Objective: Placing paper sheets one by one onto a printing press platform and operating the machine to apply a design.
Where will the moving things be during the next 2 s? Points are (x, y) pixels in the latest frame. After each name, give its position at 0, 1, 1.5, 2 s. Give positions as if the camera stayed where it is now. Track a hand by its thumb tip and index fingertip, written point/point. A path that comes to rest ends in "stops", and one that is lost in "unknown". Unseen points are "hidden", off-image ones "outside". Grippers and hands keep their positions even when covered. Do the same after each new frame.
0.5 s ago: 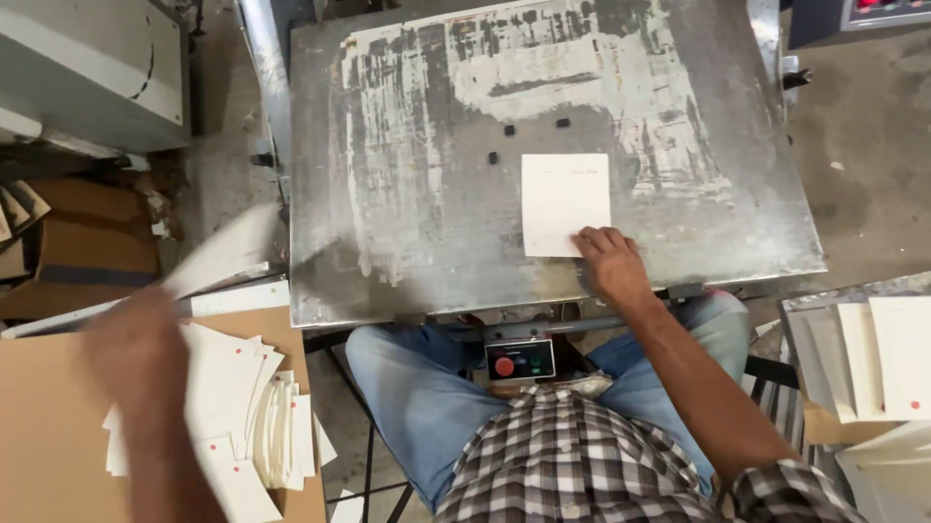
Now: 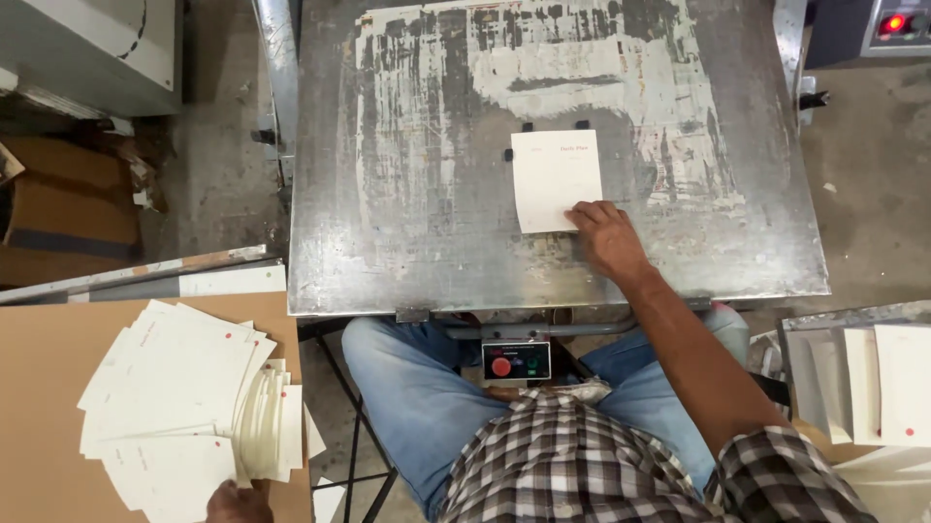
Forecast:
left hand: (248, 482)/(237, 486) (316, 406)/(304, 385) unknown
right hand: (589, 235)/(572, 214) (551, 195)/(567, 174) (820, 284)/(839, 278) (874, 373)/(926, 361)

